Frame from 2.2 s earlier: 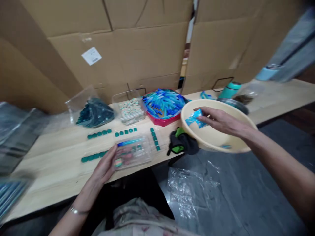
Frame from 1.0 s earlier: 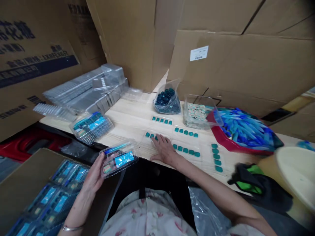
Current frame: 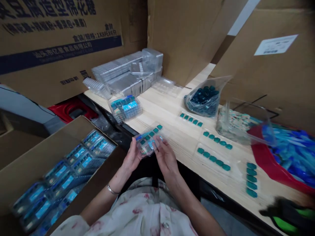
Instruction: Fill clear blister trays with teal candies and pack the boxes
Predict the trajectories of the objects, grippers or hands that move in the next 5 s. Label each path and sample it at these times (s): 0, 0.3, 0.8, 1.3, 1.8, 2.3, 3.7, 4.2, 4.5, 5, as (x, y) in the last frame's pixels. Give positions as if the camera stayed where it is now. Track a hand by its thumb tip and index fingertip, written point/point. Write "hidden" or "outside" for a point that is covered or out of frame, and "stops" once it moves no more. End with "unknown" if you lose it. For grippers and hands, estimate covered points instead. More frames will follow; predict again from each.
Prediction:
clear blister tray: (150, 144) (150, 145) (150, 144) (126, 120) (134, 122) (141, 123) stops
light blue sachet: (153, 142) (155, 145) (155, 145) (132, 121) (139, 123) (145, 125) stops
clear tray of five teal candies: (151, 134) (151, 137) (150, 137) (126, 113) (131, 117) (135, 121) stops
left hand: (136, 138)/(144, 135) (138, 139)/(139, 134) (140, 140)/(140, 134) (115, 116)/(113, 110) unknown
right hand: (160, 141)/(161, 141) (157, 151)/(156, 158) (164, 140)/(163, 136) (146, 112)/(144, 110) (163, 125)/(164, 124) (251, 118)/(245, 117) (236, 161)/(227, 156) unknown

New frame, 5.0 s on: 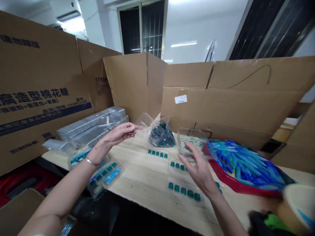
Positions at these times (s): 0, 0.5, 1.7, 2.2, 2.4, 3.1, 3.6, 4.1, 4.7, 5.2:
clear blister tray: (143, 122) (173, 148) (181, 169) stops
left hand: (135, 128)/(136, 130) (155, 149)/(155, 144) (171, 156)/(174, 155) (171, 157)/(174, 155) (172, 157)/(175, 156) stops
right hand: (181, 156)/(183, 143) (186, 159)/(187, 158) (191, 156)/(188, 151) (184, 154)/(182, 151) (184, 152)/(183, 151) (188, 152)/(187, 151) (189, 149)/(189, 148) (187, 150)/(185, 149) (189, 150)/(189, 151) (189, 153)/(187, 153)

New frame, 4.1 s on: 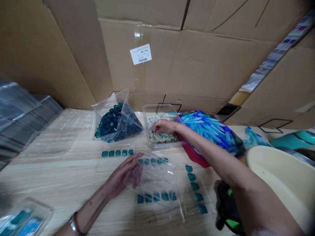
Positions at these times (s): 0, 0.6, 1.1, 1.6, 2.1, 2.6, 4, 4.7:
clear blister tray: (150, 174) (151, 174) (150, 174) (150, 174) (150, 174) (150, 175) (155, 192) (155, 234)
small white and green packets: hidden hidden hidden hidden hidden (151, 125) (143, 192) (144, 234)
left hand: (137, 161)/(141, 155) (138, 162)/(142, 155) (137, 162)/(142, 155) (137, 162)/(142, 155) (137, 161)/(142, 155) (138, 161)/(141, 154) (137, 183)/(141, 166) (136, 225)/(139, 198)
right hand: (156, 135)/(154, 133) (159, 136)/(158, 137) (158, 139)/(156, 139) (154, 134)/(155, 132) (153, 136)/(153, 135) (152, 131)/(149, 128) (145, 195)/(145, 186) (150, 230)/(150, 222)

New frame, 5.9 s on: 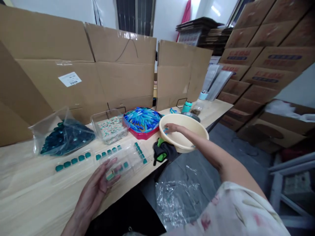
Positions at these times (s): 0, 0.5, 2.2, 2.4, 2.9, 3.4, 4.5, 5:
clear blister tray: (121, 165) (127, 161) (99, 176) (109, 172) (105, 181) outside outside outside
small white and green packets: (110, 176) (119, 169) (78, 191) (84, 187) (76, 205) outside outside outside
light blue sachet: (166, 130) (162, 125) (102, 173) (110, 171) (109, 181) outside outside outside
blue plastic tube: hidden hidden hidden (132, 118) (85, 175) outside outside outside
clear tray of five teal candies: (74, 161) (74, 161) (74, 161) (74, 161) (74, 161) (74, 161) outside outside
left hand: (107, 167)/(111, 160) (114, 162)/(116, 156) (79, 181)/(81, 172) (83, 178)/(88, 169) (70, 194)/(80, 183) outside outside outside
right hand: (167, 131)/(166, 127) (162, 124)/(162, 122) (139, 126)/(139, 124) (133, 121)/(133, 121) (95, 164)/(97, 162) (74, 176)/(74, 178) (55, 227)/(65, 207) outside

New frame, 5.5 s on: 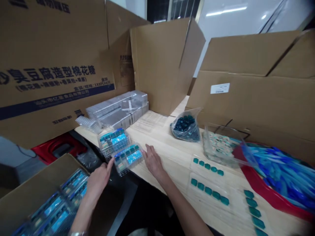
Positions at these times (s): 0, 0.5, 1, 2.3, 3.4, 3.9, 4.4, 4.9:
clear blister tray: hidden hidden (182, 149) (213, 167) (221, 178) (219, 177) (218, 176) (245, 200)
blue plastic tube: hidden hidden hidden hidden (217, 161) (217, 162) (217, 163) (240, 181)
left hand: (113, 163)/(113, 164) (158, 132)/(156, 130) (181, 170)/(186, 172) (204, 156)/(206, 155) (208, 161)/(214, 162) unknown
right hand: (144, 151)/(145, 146) (174, 175)/(167, 172) (199, 157)/(203, 149) (261, 155)/(260, 149) (248, 170)/(244, 163) outside outside outside

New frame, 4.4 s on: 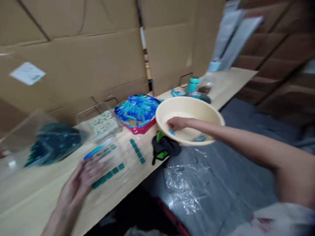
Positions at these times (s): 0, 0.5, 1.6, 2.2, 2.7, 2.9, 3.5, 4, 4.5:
clear blister tray: (102, 161) (110, 167) (66, 186) (93, 162) stops
blue plastic tube: (94, 152) (99, 158) (49, 180) (83, 154) stops
light blue sachet: (172, 132) (148, 133) (74, 180) (98, 160) (98, 161) stops
left hand: (86, 165)/(92, 155) (91, 171)/(101, 162) (33, 194)/(51, 184) (71, 161)/(81, 158) (72, 161)/(82, 158) stops
right hand: (174, 134)/(170, 130) (151, 129)/(156, 130) (93, 125)/(92, 127) (99, 123)/(97, 124) (97, 121)/(97, 122) (96, 122)/(95, 123) (96, 124)/(95, 124) (96, 122)/(96, 121) (95, 122)/(94, 123)

